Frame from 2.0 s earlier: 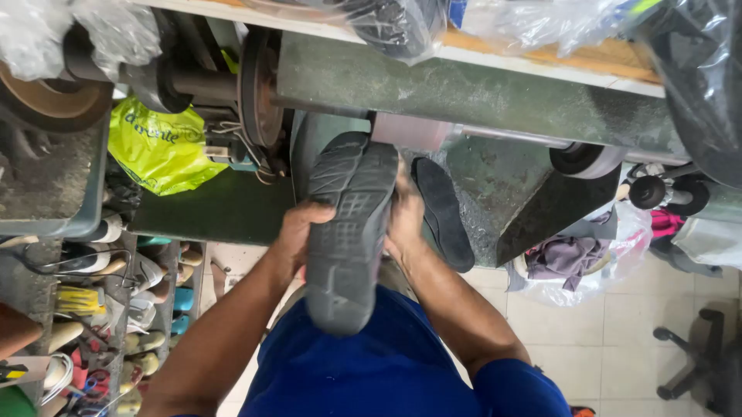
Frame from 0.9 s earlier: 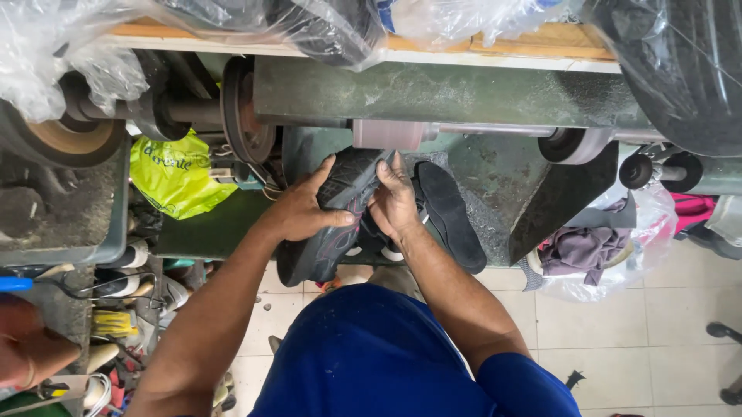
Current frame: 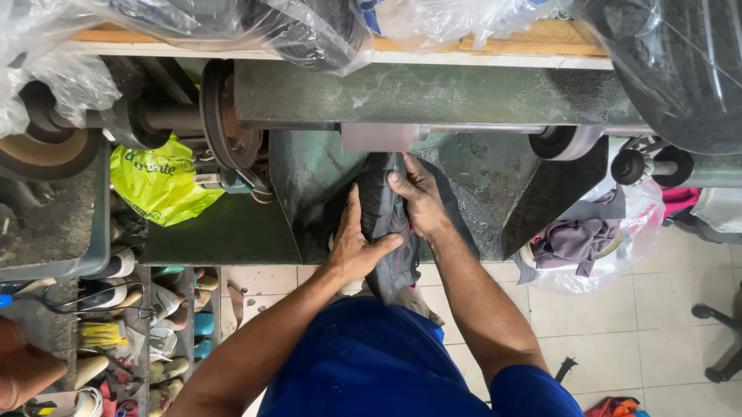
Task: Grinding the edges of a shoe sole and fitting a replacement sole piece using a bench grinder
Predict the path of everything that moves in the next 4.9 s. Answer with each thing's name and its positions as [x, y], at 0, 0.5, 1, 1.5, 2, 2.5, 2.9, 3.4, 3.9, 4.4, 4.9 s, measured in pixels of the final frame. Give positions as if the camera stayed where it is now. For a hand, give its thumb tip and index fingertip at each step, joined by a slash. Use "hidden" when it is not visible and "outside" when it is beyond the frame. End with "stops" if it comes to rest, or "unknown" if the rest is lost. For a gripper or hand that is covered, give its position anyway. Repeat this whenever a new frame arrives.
black sneaker with dark treaded sole: [386, 222] [399, 223] [406, 226] [404, 223] [401, 227] [392, 224] [392, 238] [381, 222] [358, 223] [344, 226] [341, 222]
left hand: [401, 238]/[355, 184] [413, 239]/[360, 188] [420, 249]/[368, 187] [420, 236]/[366, 185] [419, 243]/[362, 192] [415, 249]/[355, 191] [386, 219]/[370, 193] [382, 196]/[364, 154] [367, 184]/[351, 142] [363, 184]/[340, 146] [359, 197]/[337, 149]
right hand: [389, 172]/[389, 144] [395, 170]/[391, 143] [394, 191]/[400, 149] [406, 164]/[398, 146] [405, 168]/[395, 150] [394, 198]/[387, 164] [393, 219]/[413, 177] [378, 242]/[397, 170] [368, 235]/[381, 170] [350, 238]/[367, 181] [346, 249]/[364, 185]

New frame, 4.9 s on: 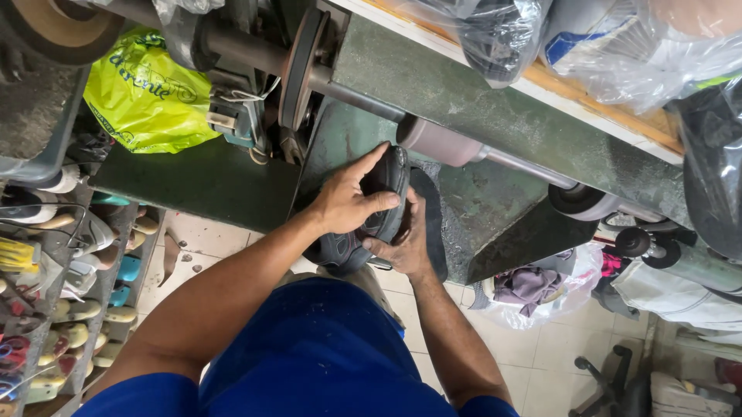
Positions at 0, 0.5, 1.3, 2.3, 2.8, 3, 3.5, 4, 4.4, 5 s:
black sneaker with dark treaded sole: [369, 215] [377, 214] [367, 219] [367, 219] [407, 224] [416, 223] [417, 234] [425, 210] [425, 223] [428, 210]
left hand: [398, 197]/[387, 142] [403, 182]/[400, 138] [396, 161]/[387, 137] [403, 179]/[393, 142] [391, 157]/[404, 155] [396, 148]/[415, 162] [400, 162]/[417, 180] [404, 143]/[423, 159] [405, 152]/[422, 174] [409, 145]/[420, 168]
right hand: [364, 242]/[401, 186] [373, 230]/[412, 179] [370, 218]/[405, 180] [361, 228]/[399, 184] [381, 231]/[431, 181] [388, 229]/[439, 180] [395, 247]/[443, 201] [406, 222]/[452, 178] [404, 239]/[452, 195] [404, 231]/[452, 187]

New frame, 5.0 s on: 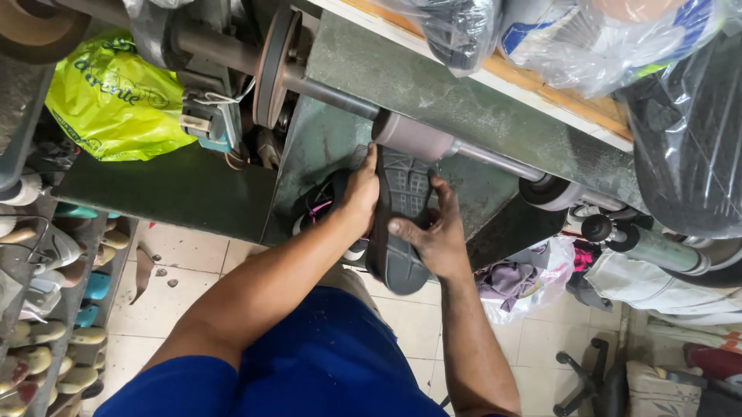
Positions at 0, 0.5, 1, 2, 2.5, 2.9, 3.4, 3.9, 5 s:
black sneaker with dark treaded sole: [403, 203] [403, 200] [406, 193] [377, 258] [359, 295] [403, 362] [443, 403] [437, 379] [392, 215]
left hand: [382, 140]/[394, 164] [380, 140]/[396, 169] [377, 141]/[384, 158] [353, 209]/[362, 183] [320, 277]/[325, 227] [365, 344]/[350, 308] [410, 405]/[389, 367] [418, 380]/[391, 328] [363, 130]/[400, 139]
right hand: [380, 223]/[425, 180] [395, 221]/[434, 174] [403, 208]/[437, 169] [392, 317]/[418, 232] [366, 364]/[405, 312] [444, 413]/[439, 340] outside/[481, 369] [476, 412]/[478, 358] [372, 294]/[423, 253]

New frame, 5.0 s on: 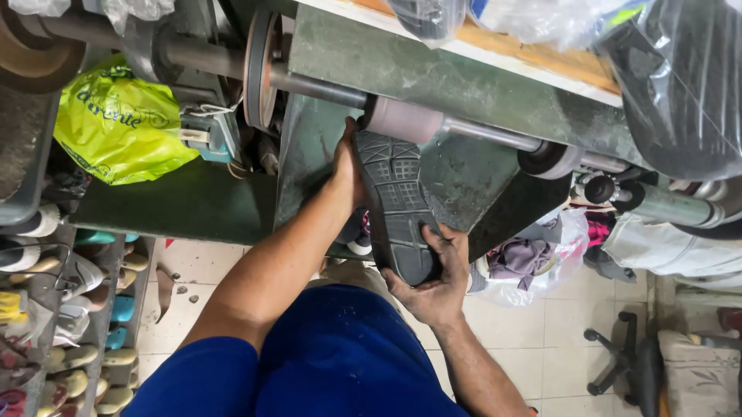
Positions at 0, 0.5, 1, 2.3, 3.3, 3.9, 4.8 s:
black sneaker with dark treaded sole: [395, 197] [390, 199] [371, 193] [404, 195] [383, 203] [398, 199] [404, 157]
left hand: [358, 121]/[395, 125] [340, 124]/[379, 135] [323, 120]/[356, 132] [366, 139]/[386, 137] [343, 162]/[340, 138] [344, 134]/[385, 127] [357, 119]/[401, 126]
right hand: [384, 273]/[429, 227] [383, 278]/[422, 231] [369, 269]/[406, 220] [391, 269]/[430, 231] [384, 275]/[418, 230] [389, 275]/[427, 233] [387, 211]/[425, 179]

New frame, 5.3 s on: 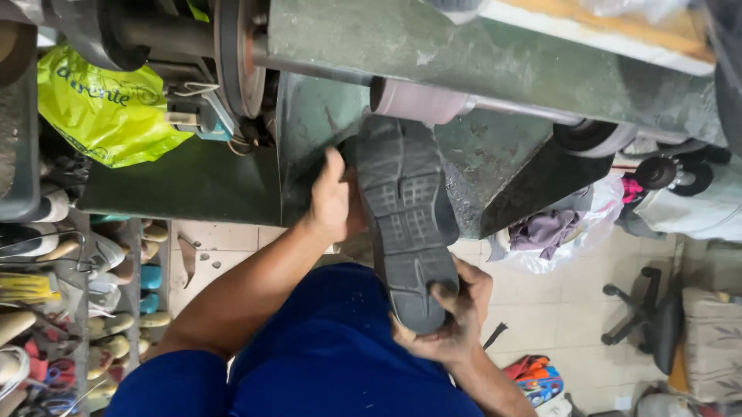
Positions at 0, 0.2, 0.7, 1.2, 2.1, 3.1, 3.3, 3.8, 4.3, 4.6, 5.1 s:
black sneaker with dark treaded sole: [405, 220] [403, 179] [390, 129] [393, 143] [356, 160] [353, 165] [339, 167] [332, 174] [333, 174] [347, 183] [344, 178]
left hand: [343, 150]/[390, 150] [360, 132]/[385, 125] [338, 76]/[360, 72] [345, 108]/[367, 100] [297, 200]/[287, 171] [269, 205]/[260, 192] [259, 214]/[248, 201] [260, 239]/[250, 227] [270, 240]/[258, 231] [282, 255]/[264, 244] [278, 242]/[258, 229]
right hand: [400, 303]/[444, 274] [378, 257]/[457, 213] [377, 168]/[432, 133] [387, 186]/[445, 144] [388, 172]/[397, 134] [421, 158]/[411, 128] [410, 158]/[398, 127] [398, 158]/[389, 133] [398, 150]/[389, 126] [426, 175]/[413, 145] [421, 165]/[411, 138]

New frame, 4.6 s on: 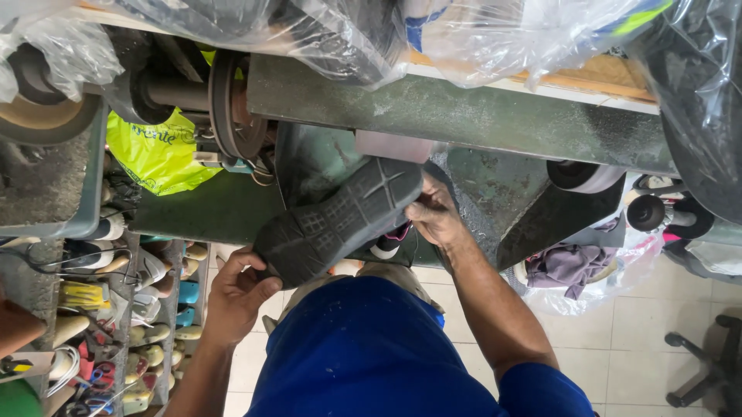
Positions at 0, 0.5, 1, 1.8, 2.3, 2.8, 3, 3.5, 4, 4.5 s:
black sneaker with dark treaded sole: [336, 218] [337, 213] [333, 209] [366, 233] [394, 206] [396, 291] [465, 333] outside outside outside
left hand: [277, 282]/[262, 271] [275, 269]/[258, 257] [286, 270]/[272, 261] [342, 313]/[324, 254] [383, 266]/[361, 211] [325, 302]/[343, 244] [443, 386]/[471, 294] outside/[692, 368] outside outside
right hand: [406, 212]/[395, 183] [410, 201]/[401, 176] [394, 182]/[389, 157] [422, 203]/[414, 167] [455, 226]/[455, 169] [458, 350]/[487, 281] [469, 393]/[517, 343] outside [713, 391]/outside outside

